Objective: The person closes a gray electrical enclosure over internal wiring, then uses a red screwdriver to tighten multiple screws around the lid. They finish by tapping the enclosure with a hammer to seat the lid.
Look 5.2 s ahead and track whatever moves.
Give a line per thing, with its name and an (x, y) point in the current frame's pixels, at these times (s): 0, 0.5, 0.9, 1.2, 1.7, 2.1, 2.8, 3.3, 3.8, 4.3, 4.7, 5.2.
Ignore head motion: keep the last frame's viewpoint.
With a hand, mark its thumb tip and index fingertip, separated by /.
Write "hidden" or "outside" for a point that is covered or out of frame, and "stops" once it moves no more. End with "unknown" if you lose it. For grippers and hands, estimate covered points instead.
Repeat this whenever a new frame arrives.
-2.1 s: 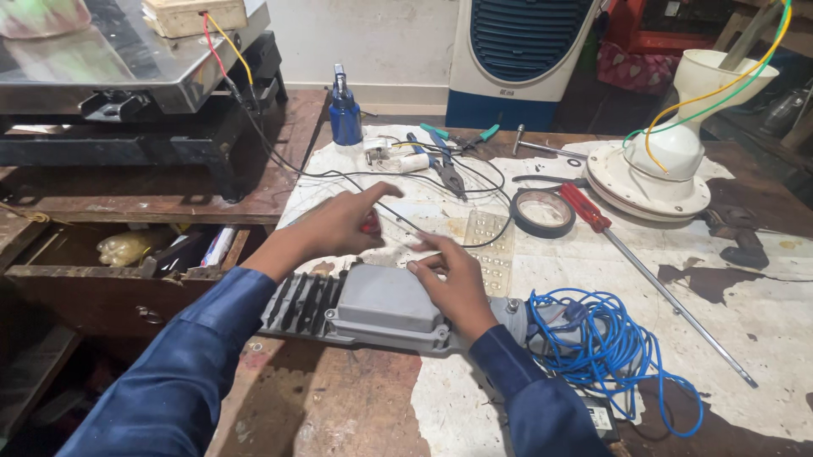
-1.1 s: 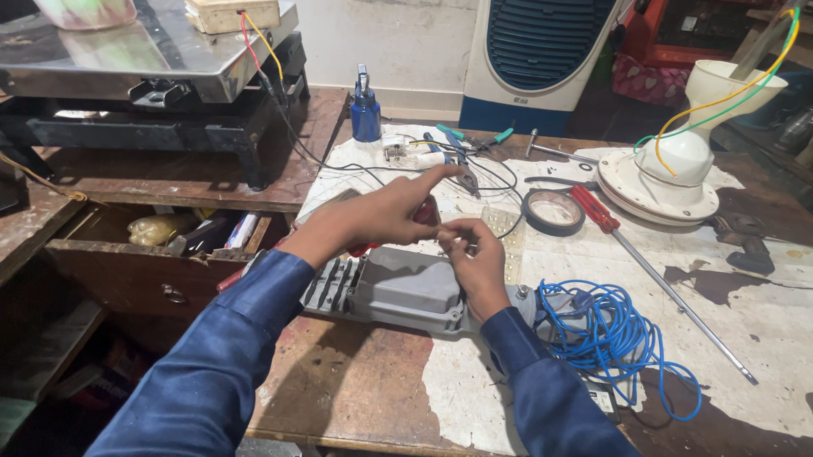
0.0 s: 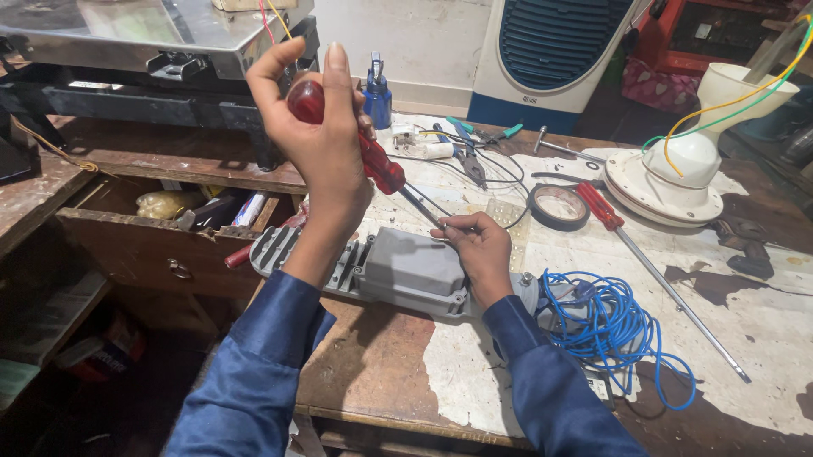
red-handled screwdriver: (377, 166) (371, 161) (375, 162) (378, 167) (394, 177) (387, 155) (466, 147) (487, 181) (504, 183) (499, 182) (514, 176) (504, 169)
left hand: (340, 59)/(305, 50) (304, 59)/(278, 62) (308, 64)/(282, 67) (315, 68)/(286, 68) (359, 81)/(326, 77) (423, 103)/(379, 92) (502, 114)/(475, 99) (514, 110)/(490, 89) (544, 109)/(519, 85) (543, 113)/(496, 87) (555, 126)/(511, 90) (535, 87)/(538, 84)
right hand: (448, 231)/(450, 225) (460, 215)/(453, 225) (465, 213)/(453, 230) (464, 215)/(453, 231) (456, 220)/(445, 228) (452, 214)/(442, 233) (466, 230)/(457, 240) (476, 249)/(468, 241) (476, 243)/(474, 240) (492, 240)/(500, 250) (485, 300)/(489, 262) (482, 306)/(490, 267)

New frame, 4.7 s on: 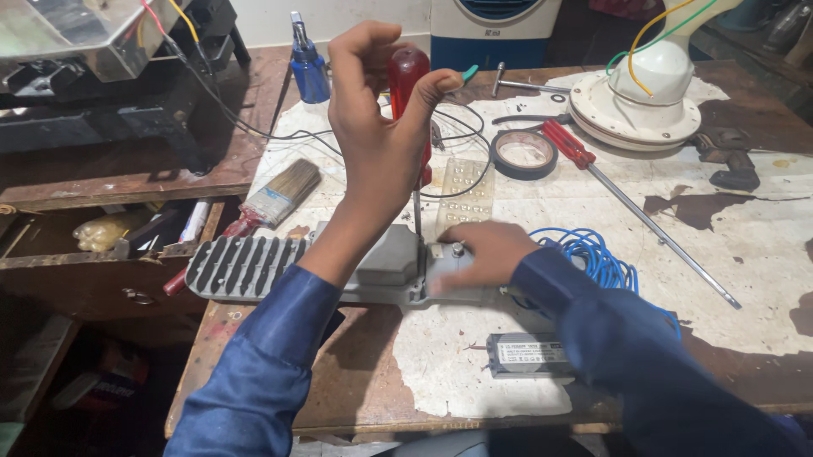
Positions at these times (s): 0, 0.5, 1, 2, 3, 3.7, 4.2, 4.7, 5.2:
red-handled screwdriver: (418, 152) (410, 143) (428, 142) (421, 160) (407, 160) (400, 147) (408, 152) (410, 154) (414, 155)
left hand: (455, 78)/(387, 40) (419, 29)/(430, 24) (467, 75)/(395, 4) (442, 63)/(434, 45) (390, 30)/(384, 28) (415, 66)/(399, 13) (438, 52)/(422, 27) (443, 48)/(425, 37) (448, 47)/(427, 36)
right hand: (437, 288)/(440, 242) (436, 295)/(441, 247) (436, 293)/(442, 248) (435, 296)/(441, 245) (433, 297)/(442, 248) (433, 300)/(424, 238) stops

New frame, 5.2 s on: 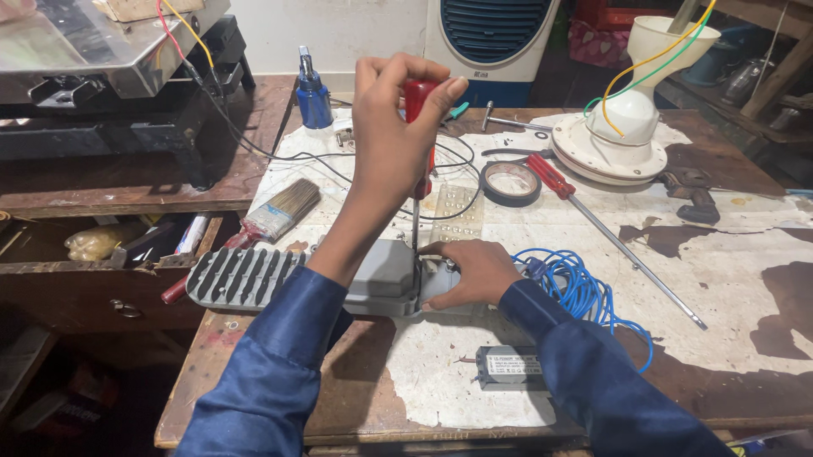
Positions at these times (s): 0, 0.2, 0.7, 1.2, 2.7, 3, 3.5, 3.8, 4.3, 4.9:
red-handled screwdriver: (423, 171) (425, 171) (422, 172) (418, 177) (423, 175) (416, 234) (406, 222) (420, 170) (426, 173) (431, 178)
left hand: (455, 85)/(438, 75) (442, 82)/(444, 58) (437, 81)/(435, 73) (456, 96)/(442, 75) (424, 65)/(438, 100) (403, 58)/(412, 59) (399, 51)/(388, 69) (446, 50)/(446, 73) (431, 51)/(458, 100) (482, 39)/(451, 86)
right hand: (430, 309)/(421, 253) (430, 308)/(423, 253) (432, 309)/(423, 254) (430, 309)/(420, 253) (436, 311)/(443, 261) (435, 308)/(443, 261) (433, 306)/(442, 263) (430, 306)/(437, 258) stops

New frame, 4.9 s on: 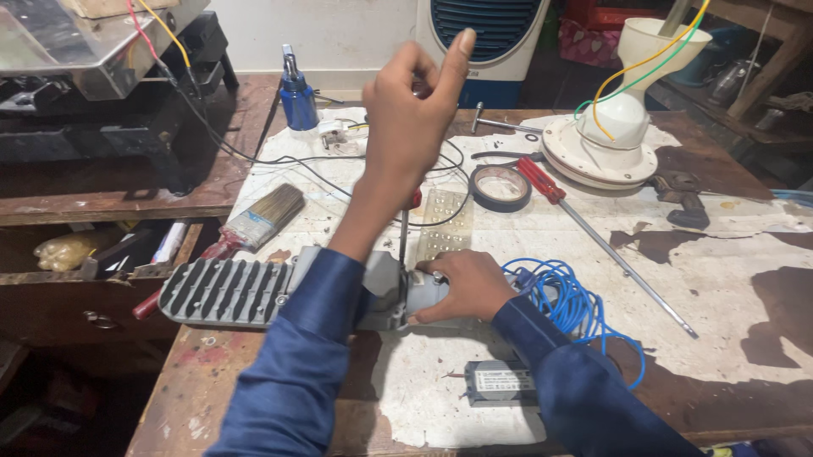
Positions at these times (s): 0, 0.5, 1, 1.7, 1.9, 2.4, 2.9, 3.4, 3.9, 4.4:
red-handled screwdriver: (413, 194) (402, 186) (390, 177) (383, 184) (391, 185) (412, 187) (412, 197) (386, 102) (392, 193) (408, 178)
gray finned electrical enclosure: (361, 288) (345, 287) (358, 288) (356, 289) (340, 286) (362, 289) (353, 288) (348, 287) (357, 286) (363, 283)
left hand: (464, 47)/(433, 96) (385, 58)/(372, 56) (403, 49)/(406, 90) (404, 56)/(406, 87) (363, 57)/(364, 73) (475, 93)/(445, 125) (461, 68)/(434, 90) (399, 66)/(381, 71) (391, 56)/(352, 47) (454, 54)/(431, 104)
right hand: (418, 323)/(422, 272) (418, 321)/(420, 269) (417, 320)/(422, 268) (405, 320)/(422, 268) (407, 321)/(421, 271) (404, 310)/(418, 271) (417, 275)/(424, 275) (427, 264)/(438, 274) stops

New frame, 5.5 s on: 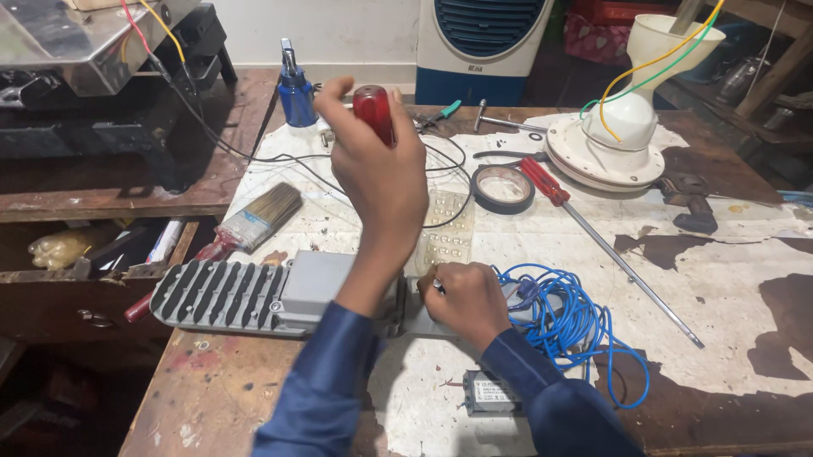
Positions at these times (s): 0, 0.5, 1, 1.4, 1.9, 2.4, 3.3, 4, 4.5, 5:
red-handled screwdriver: (375, 124) (400, 198) (370, 136) (398, 152) (400, 145) (394, 148) (366, 142) (408, 177) (281, 164) (213, 303)
left hand: (393, 88)/(352, 78) (451, 145)/(445, 118) (391, 120)/(346, 105) (433, 131)/(414, 125) (427, 130)/(394, 95) (412, 139)/(384, 110) (401, 122)/(333, 92) (456, 172)/(452, 134) (349, 137)/(305, 108) (258, 278)/(195, 264)
right hand: (427, 281)/(435, 283) (428, 274)/(440, 287) (428, 273)/(435, 282) (428, 273)/(438, 284) (429, 272)/(441, 285) (425, 278)/(434, 283) (429, 273)/(438, 284) (427, 278)/(441, 288) (418, 269)/(435, 286) (404, 261)/(418, 257)

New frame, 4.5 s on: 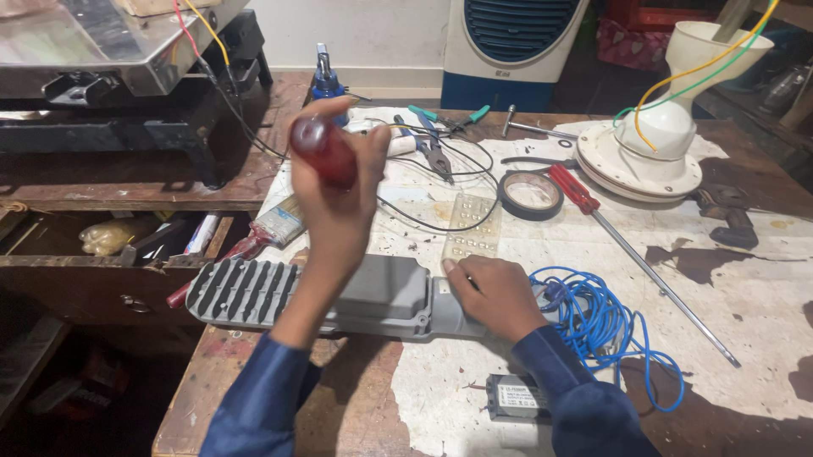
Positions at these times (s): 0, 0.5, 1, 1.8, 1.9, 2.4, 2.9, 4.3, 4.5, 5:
red-handled screwdriver: (330, 163) (255, 293) (262, 293) (265, 298) (265, 300) (264, 298) (253, 304) (191, 237) stops
small metal screw: hidden hidden hidden hidden hidden (454, 210) hidden (343, 235) stops
left hand: (395, 138)/(354, 110) (295, 271)/(242, 254) (299, 278)/(260, 256) (309, 291)/(270, 267) (308, 290)/(271, 268) (290, 291)/(272, 266) (282, 302)/(261, 276) (215, 212)/(156, 187) (218, 212)/(160, 182) (217, 205)/(167, 177)
right hand: (449, 270)/(464, 287) (431, 262)/(445, 259) (410, 256)/(393, 247) (415, 252)/(416, 249) (415, 253)/(416, 251) (446, 208)/(450, 206) (410, 192)/(417, 196) (336, 240)/(345, 235) (328, 238)/(351, 240) (323, 242)/(343, 238)

